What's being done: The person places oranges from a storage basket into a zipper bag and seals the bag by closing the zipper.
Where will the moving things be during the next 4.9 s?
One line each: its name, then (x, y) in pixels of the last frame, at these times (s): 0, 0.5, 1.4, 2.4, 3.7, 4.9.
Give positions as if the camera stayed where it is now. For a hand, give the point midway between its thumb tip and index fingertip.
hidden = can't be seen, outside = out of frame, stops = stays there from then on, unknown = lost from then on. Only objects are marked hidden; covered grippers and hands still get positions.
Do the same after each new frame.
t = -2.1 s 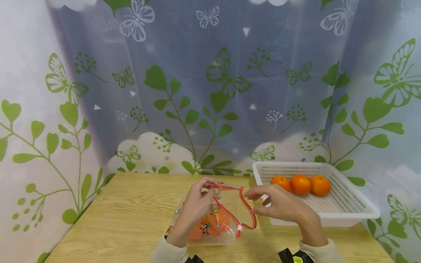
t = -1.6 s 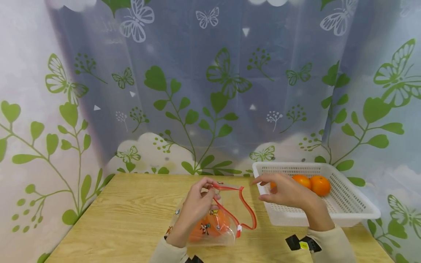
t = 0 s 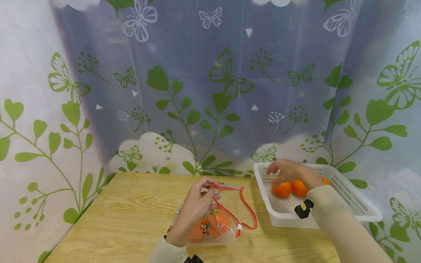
orange: (282, 188) (282, 188) (282, 188) (282, 187) (276, 179) (266, 177)
right hand: (266, 179) (270, 178) (274, 177) (274, 180) (269, 174) (261, 173)

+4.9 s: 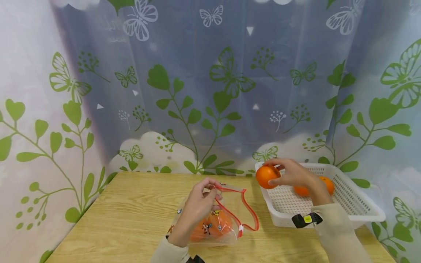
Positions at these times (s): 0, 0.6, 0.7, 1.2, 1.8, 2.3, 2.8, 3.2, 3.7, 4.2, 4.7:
orange: (268, 177) (266, 182) (266, 183) (265, 187) (266, 193) (264, 194) (262, 195) (259, 197) (256, 200) (251, 203) (246, 204)
right hand: (263, 173) (261, 178) (261, 179) (261, 183) (262, 187) (261, 189) (259, 191) (257, 193) (252, 196) (249, 199) (243, 200)

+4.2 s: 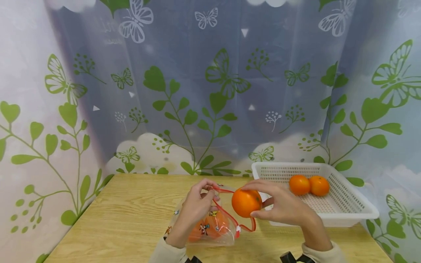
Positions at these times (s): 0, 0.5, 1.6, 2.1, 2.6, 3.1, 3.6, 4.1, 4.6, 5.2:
orange: (247, 202) (242, 203) (230, 197) (220, 204) (223, 209) (227, 216) (227, 216) (229, 220) (228, 226) (228, 229)
left hand: (218, 185) (218, 186) (216, 183) (215, 182) (211, 180) (211, 180) (212, 181) (216, 186) (223, 193) (224, 196)
right hand: (245, 198) (239, 199) (228, 195) (229, 193) (234, 191) (238, 192) (241, 187) (245, 185) (252, 178) (263, 175)

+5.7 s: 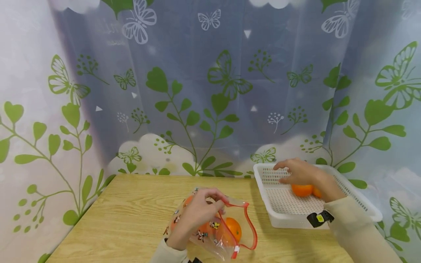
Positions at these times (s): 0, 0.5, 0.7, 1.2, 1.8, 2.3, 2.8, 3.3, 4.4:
right hand: (272, 174) (281, 173) (286, 175) (288, 176) (291, 176) stops

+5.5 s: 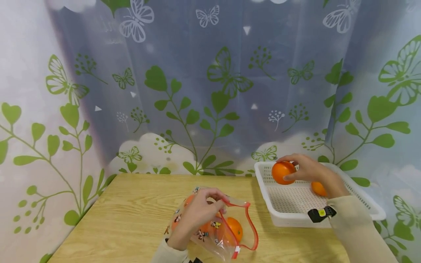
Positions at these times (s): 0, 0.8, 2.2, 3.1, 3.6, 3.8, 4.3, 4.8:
clear zipper bag with red zipper: (214, 226) (214, 227) (214, 223) (212, 221) (212, 218) stops
orange: (231, 231) (231, 231) (231, 231) (229, 226) (228, 223) (228, 223) (226, 224) (224, 225)
orange: (284, 172) (276, 182) (255, 207) (241, 201) (235, 198) (232, 199) (228, 200) (220, 200)
left hand: (227, 199) (227, 198) (228, 192) (227, 189) (226, 187) (224, 186) (222, 184) (220, 184)
right hand: (276, 170) (270, 180) (252, 204) (238, 199) (233, 195) (231, 197) (233, 199) (236, 199)

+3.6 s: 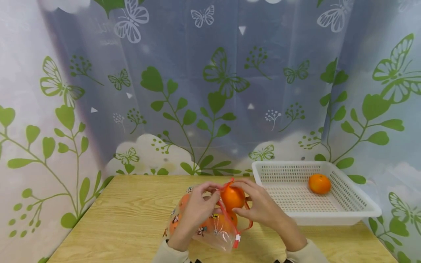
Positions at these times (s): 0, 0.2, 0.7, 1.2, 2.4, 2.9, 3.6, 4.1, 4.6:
orange: (232, 198) (230, 198) (225, 200) (217, 200) stops
right hand: (230, 195) (229, 196) (231, 199) (233, 198) (266, 177) (281, 176) (303, 174) stops

